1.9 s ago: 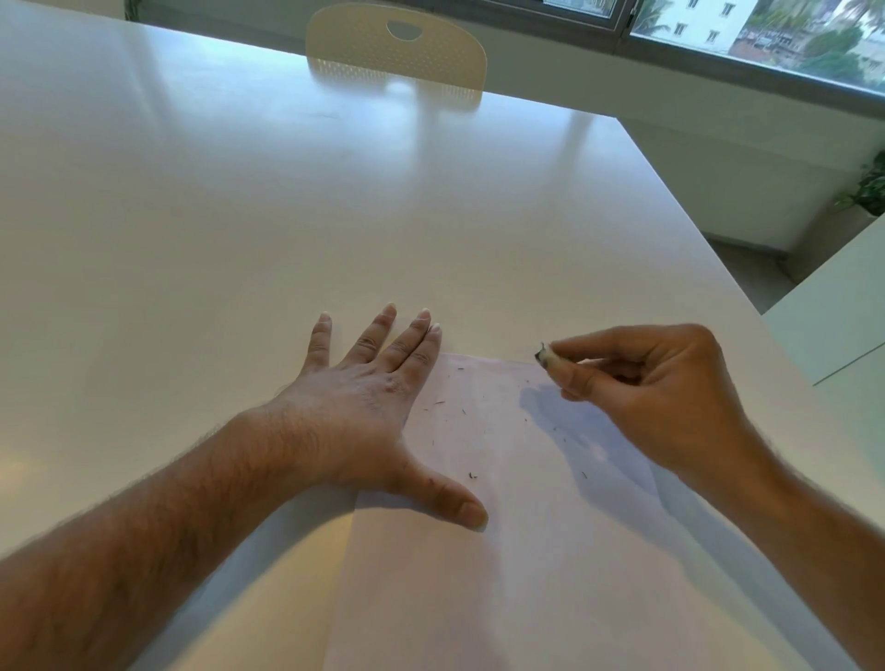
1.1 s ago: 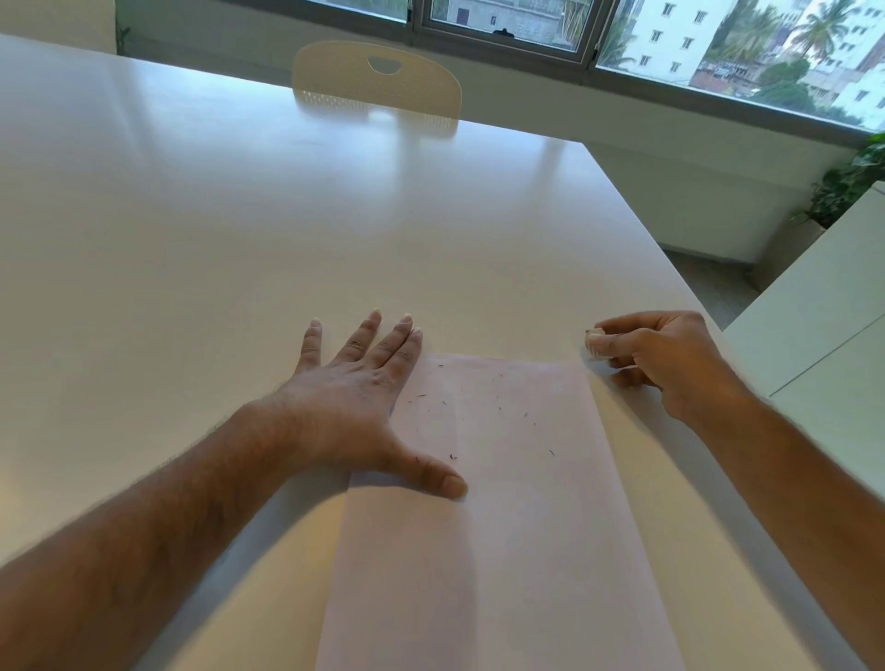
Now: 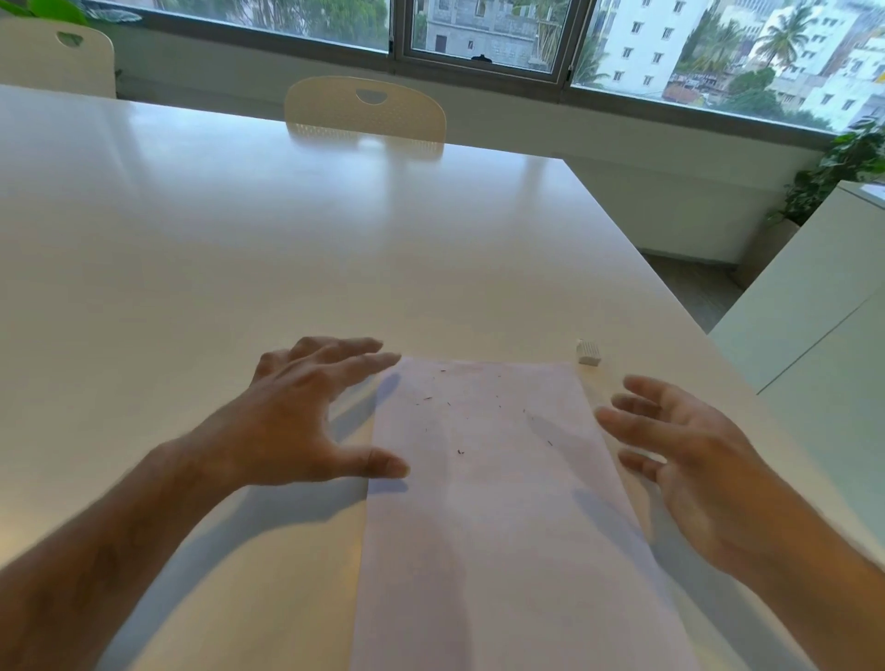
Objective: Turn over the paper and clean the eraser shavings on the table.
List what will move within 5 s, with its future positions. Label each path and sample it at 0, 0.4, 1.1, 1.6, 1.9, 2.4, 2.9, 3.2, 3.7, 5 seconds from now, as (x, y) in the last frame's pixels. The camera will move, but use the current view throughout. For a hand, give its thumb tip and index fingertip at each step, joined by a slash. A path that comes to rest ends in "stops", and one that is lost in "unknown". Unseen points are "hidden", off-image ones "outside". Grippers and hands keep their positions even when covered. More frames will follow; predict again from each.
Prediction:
stack of white paper: (505, 512) (505, 512) (511, 516) (512, 518) (516, 518) (516, 516) (534, 516) (552, 530) (635, 551) (604, 564)
left hand: (407, 474)/(403, 355) (411, 497)/(408, 374) (412, 499)/(408, 376) (412, 499)/(408, 376) (413, 500)/(408, 375) (414, 482)/(402, 370) (448, 454)/(427, 418) (500, 457)/(516, 411) (641, 458)/(663, 410) (677, 457)/(714, 402)
right hand: (598, 441)/(609, 376) (656, 473)/(624, 456) (611, 466)/(581, 461) (602, 470)/(572, 457) (596, 457)/(570, 451) (600, 489)/(585, 480) (624, 513)/(602, 494) (667, 540)/(647, 516) outside/(736, 308) outside/(719, 352)

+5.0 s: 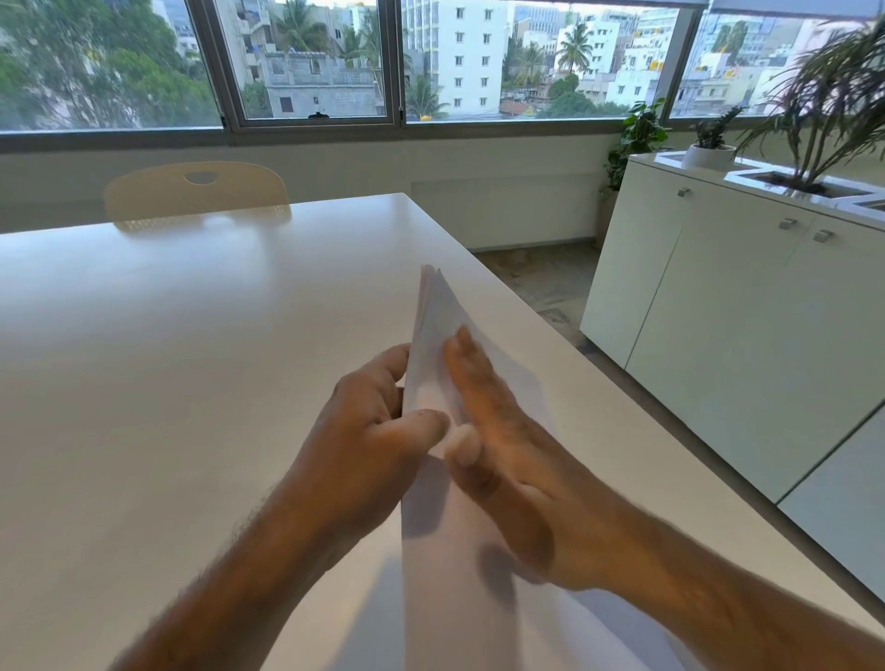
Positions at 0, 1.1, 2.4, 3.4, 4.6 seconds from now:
stack of white paper: (470, 533) (458, 482) (422, 481) (358, 556) (320, 530)
left hand: (437, 425)/(463, 373) (397, 413)/(428, 356) (330, 409)/(353, 337) (252, 546)/(189, 509) (499, 485)/(476, 407)
right hand: (465, 435)/(448, 336) (526, 450)/(503, 399) (502, 420)/(500, 407) (421, 489)/(438, 439) (604, 554)/(540, 433)

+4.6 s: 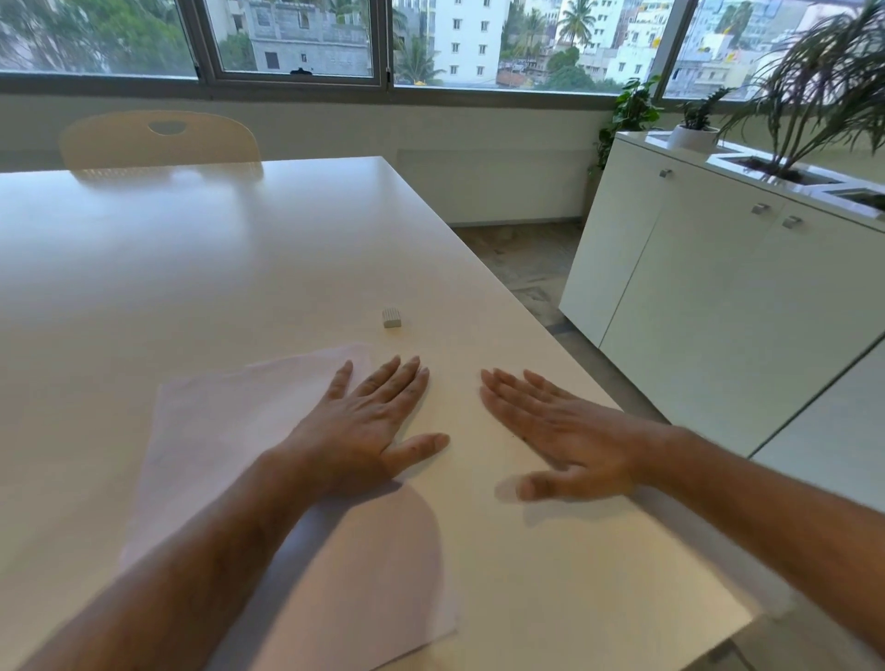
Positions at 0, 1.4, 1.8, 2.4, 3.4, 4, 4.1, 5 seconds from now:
left hand: (439, 435)/(426, 363) (425, 418)/(429, 363) (425, 423)/(428, 363) (424, 416)/(428, 363) (636, 505)/(599, 394) (594, 384)/(562, 336) (558, 354)/(529, 318) (518, 406)/(513, 357)
right hand: (521, 491)/(484, 389) (496, 500)/(556, 405) (410, 468)/(452, 378) (428, 493)/(476, 389) (639, 553)/(650, 421) (579, 583)/(591, 422) (534, 625)/(536, 444) (562, 547)/(591, 418)

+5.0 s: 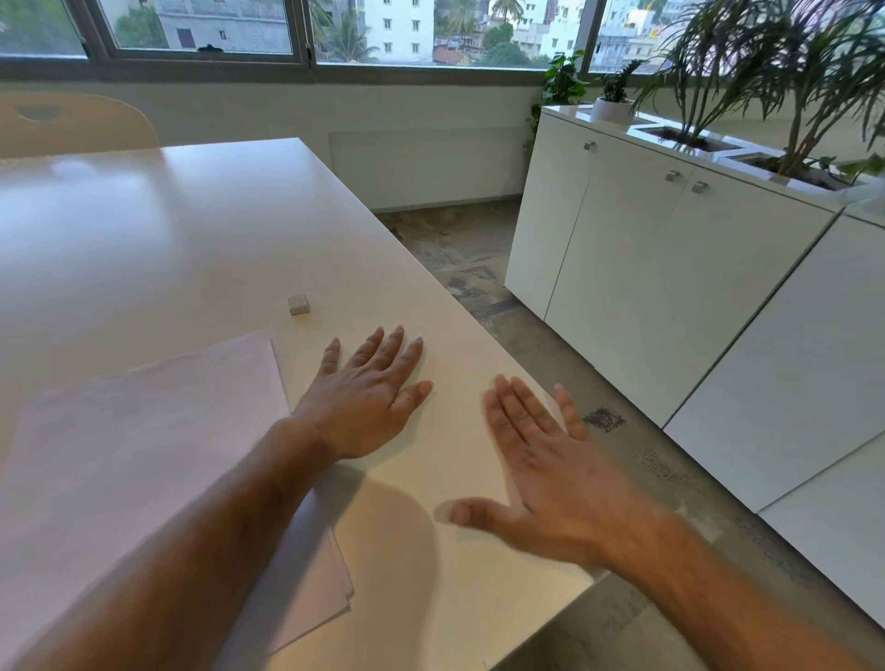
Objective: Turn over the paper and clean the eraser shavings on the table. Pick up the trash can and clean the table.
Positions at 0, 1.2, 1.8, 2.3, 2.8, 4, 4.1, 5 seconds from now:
left hand: (424, 380)/(420, 332) (423, 381)/(419, 333) (423, 381)/(420, 334) (425, 382)/(414, 338) (498, 376)/(459, 325) (575, 421)/(543, 412) (555, 458)/(528, 451) (501, 564)/(493, 555)
right hand: (452, 510)/(490, 384) (454, 533)/(477, 397) (464, 511)/(492, 387) (487, 485)/(498, 374) (584, 421)/(583, 331) (629, 428)/(632, 405) (619, 461)/(622, 444) (558, 557)/(552, 546)

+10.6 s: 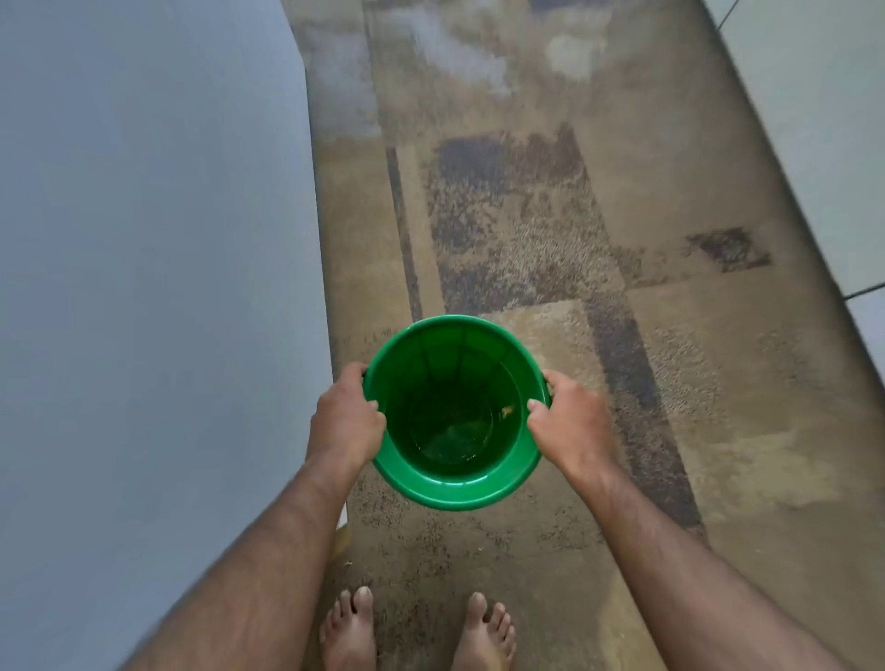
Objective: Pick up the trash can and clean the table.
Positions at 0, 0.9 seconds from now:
green plastic trash can: (455, 411) (441, 432)
left hand: (369, 402)/(370, 369) (375, 428)/(375, 401)
right hand: (535, 402)/(532, 384) (497, 423)/(500, 404)

